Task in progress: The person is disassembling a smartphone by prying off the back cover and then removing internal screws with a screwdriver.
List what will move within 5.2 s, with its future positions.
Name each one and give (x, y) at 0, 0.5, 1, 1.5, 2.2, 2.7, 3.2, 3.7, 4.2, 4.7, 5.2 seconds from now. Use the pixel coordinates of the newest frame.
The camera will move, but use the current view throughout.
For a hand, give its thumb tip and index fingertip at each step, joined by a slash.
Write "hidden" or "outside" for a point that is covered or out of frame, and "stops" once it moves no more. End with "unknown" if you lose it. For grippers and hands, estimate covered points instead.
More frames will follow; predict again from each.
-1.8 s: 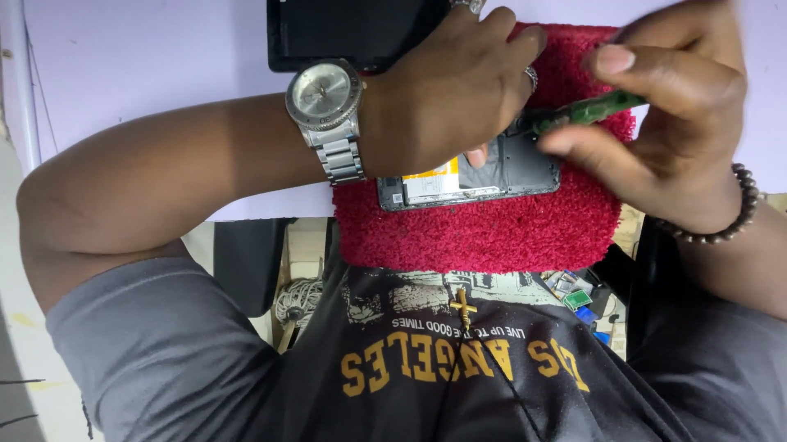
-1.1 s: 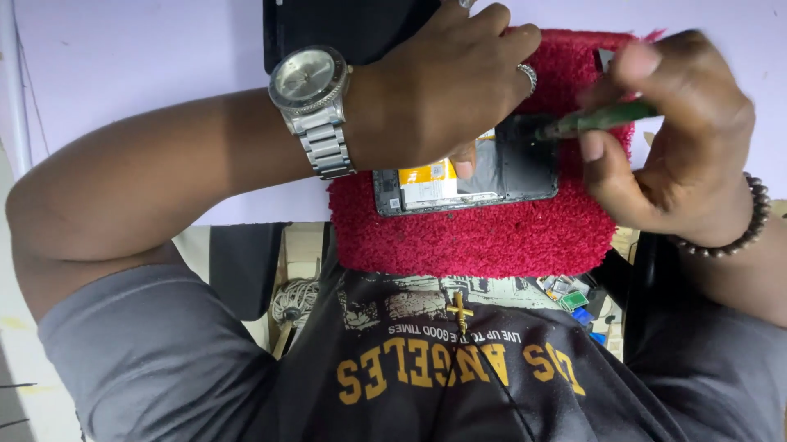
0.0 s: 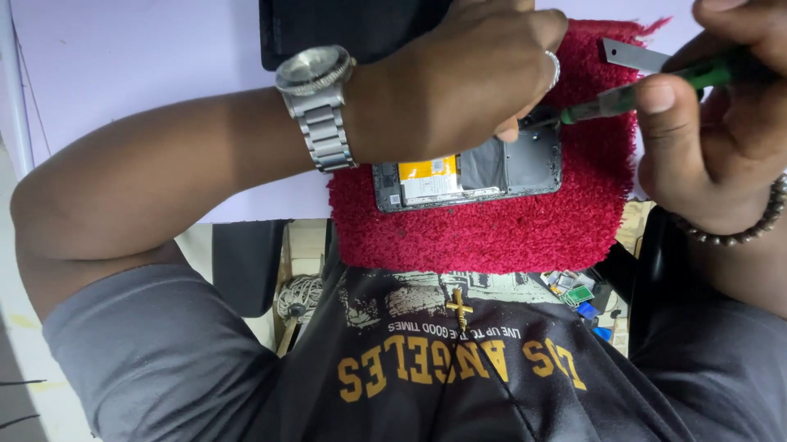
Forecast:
green precision screwdriver: (646, 91) (661, 70) (655, 62) (645, 57) (630, 66) (633, 70) (602, 76) (609, 84) (613, 62) (620, 82) (622, 94)
left hand: (512, 122)/(495, 122) (519, 107)/(496, 138) (515, 105)/(495, 135) (534, 113)/(508, 135) (514, 65)/(478, 99) (468, 153)/(471, 100) (479, 149)/(474, 100) (477, 150)/(477, 102) (476, 148)/(476, 107) (475, 160)/(478, 103) (454, 160)/(464, 98)
right hand: (660, 85)/(714, 10) (703, 44)/(714, 42) (691, 28)/(694, 61) (682, 18)/(690, 92) (642, 53)/outside (633, 59)/(702, 2) (546, 91)/(585, 30) (637, 104)/(605, 49) (626, 64)/outside (594, 105)/(641, 41) (583, 111)/(619, 66)

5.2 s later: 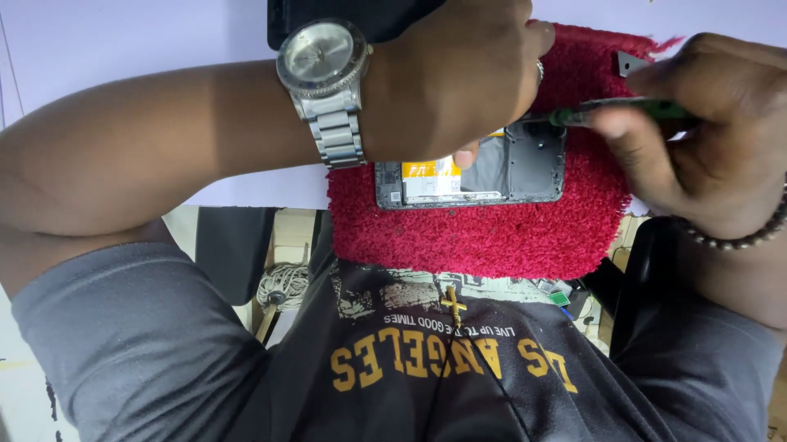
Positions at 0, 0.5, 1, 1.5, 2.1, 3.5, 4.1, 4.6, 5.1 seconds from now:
green precision screwdriver: (633, 110) (625, 116) (651, 115) (706, 84) (684, 89) (647, 123) (648, 103) (637, 114) (662, 94)
left hand: (457, 161)/(473, 99) (478, 133)/(453, 100) (525, 72)/(501, 96) (529, 98)/(506, 128) (520, 116)/(521, 103) (515, 150)/(504, 128) (528, 142)/(514, 112) (541, 91)/(517, 116) (641, 90)/(565, 90)
right hand: (594, 125)/(632, 82) (599, 123)/(609, 97) (643, 110)/(664, 93) (757, 57)/(767, 70) (660, 82)/(680, 44) (600, 122)/(628, 109) (614, 122)/(631, 88) (590, 139)/(642, 116) (629, 111)/(649, 85)

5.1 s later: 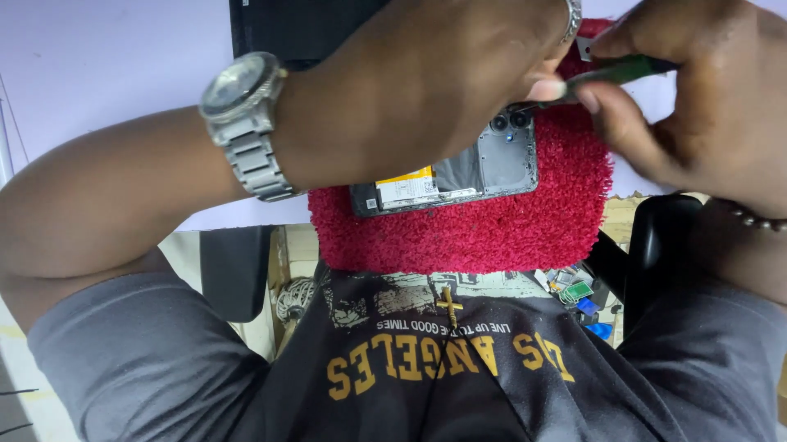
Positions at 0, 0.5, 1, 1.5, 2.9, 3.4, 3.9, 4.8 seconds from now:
green precision screwdriver: (609, 75) (600, 80) (603, 66) (619, 59) (664, 50) (651, 53) (639, 57) (626, 82)
left hand: (573, 76)/(503, 85) (503, 62)/(480, 91) (504, 89)/(492, 108) (487, 84)/(480, 120) (497, 90)/(496, 70) (483, 69)/(460, 83) (468, 171)/(458, 129) (477, 170)/(464, 122)
right hand: (579, 96)/(597, 68) (569, 103)/(581, 62) (548, 123)/(606, 42) (575, 82)/(634, 23) (629, 50)/outside unknown

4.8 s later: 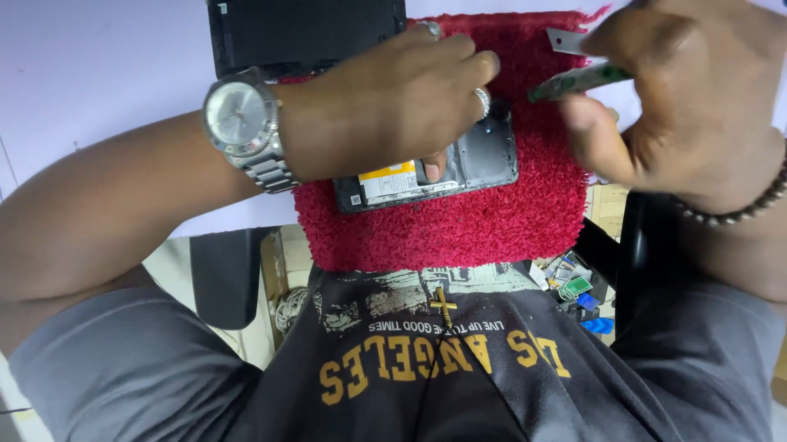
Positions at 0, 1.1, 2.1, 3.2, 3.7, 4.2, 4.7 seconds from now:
green precision screwdriver: (590, 77) (599, 66) (608, 59) (592, 84) (592, 98) (578, 104) (580, 109)
left hand: (455, 169)/(440, 123) (436, 231)/(454, 157) (490, 136)/(493, 78) (460, 156)/(451, 104) (461, 152)/(448, 107) stops
right hand: (549, 105)/(580, 53) (554, 101)/(581, 48) (623, 42)/(640, 30) (574, 76)/(581, 70) (532, 101)/(581, 115) (533, 124)/(575, 88) (535, 137)/(575, 108)

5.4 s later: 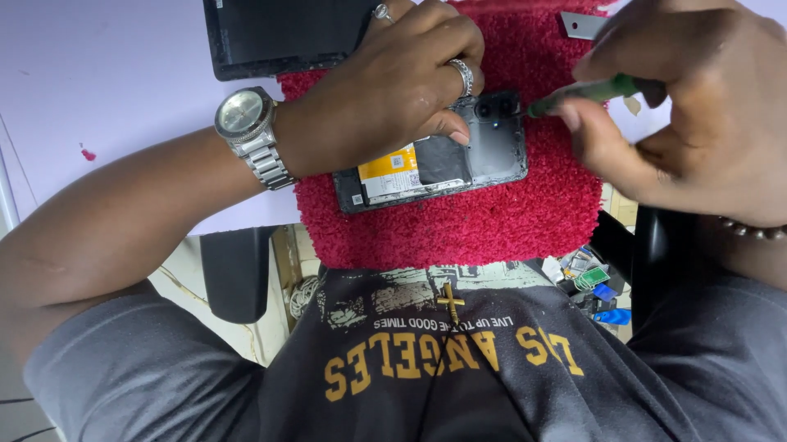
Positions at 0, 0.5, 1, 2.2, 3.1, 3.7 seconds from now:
green precision screwdriver: (599, 90) (613, 87) (647, 76) (592, 119) (585, 115) (574, 119)
left hand: (469, 150)/(453, 101) (467, 147)/(454, 99) (494, 115)/(468, 110) (477, 163)/(476, 111) (480, 154)/(447, 125) (474, 152)/(465, 115)
right hand: (560, 105)/(575, 90) (578, 100)/(595, 72) (630, 87)/(680, 54) (562, 130)/(553, 85) (548, 158)/(603, 94) (570, 157)/(580, 118)

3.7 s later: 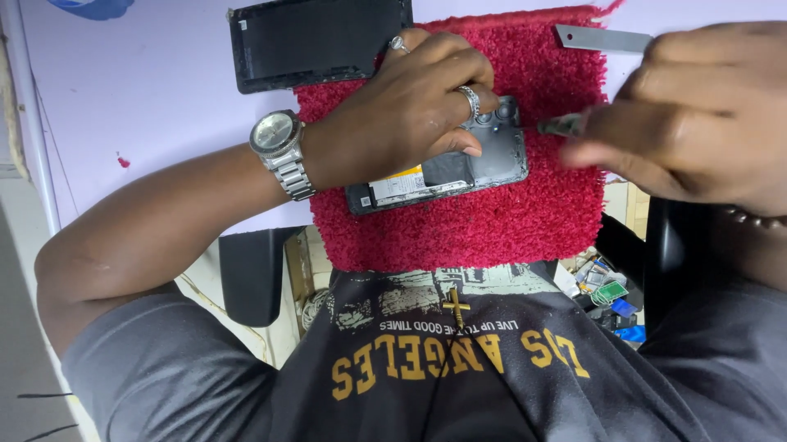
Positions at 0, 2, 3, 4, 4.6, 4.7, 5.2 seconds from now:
green precision screwdriver: (571, 125) (612, 149) (562, 176) (642, 157) hidden hidden hidden
left hand: (479, 159)/(469, 124) (480, 16)/(465, 56) (498, 185)/(459, 156) (489, 127)/(463, 158) (477, 217)/(470, 149) (479, 218)/(468, 150) (484, 124)/(467, 156)
right hand: (567, 160)/(577, 125) (558, 148)/(574, 145) (600, 197)/(563, 183) (623, 152)/(680, 182) (534, 175)/(539, 170) (550, 164)/(552, 169) (532, 165)/(554, 178)

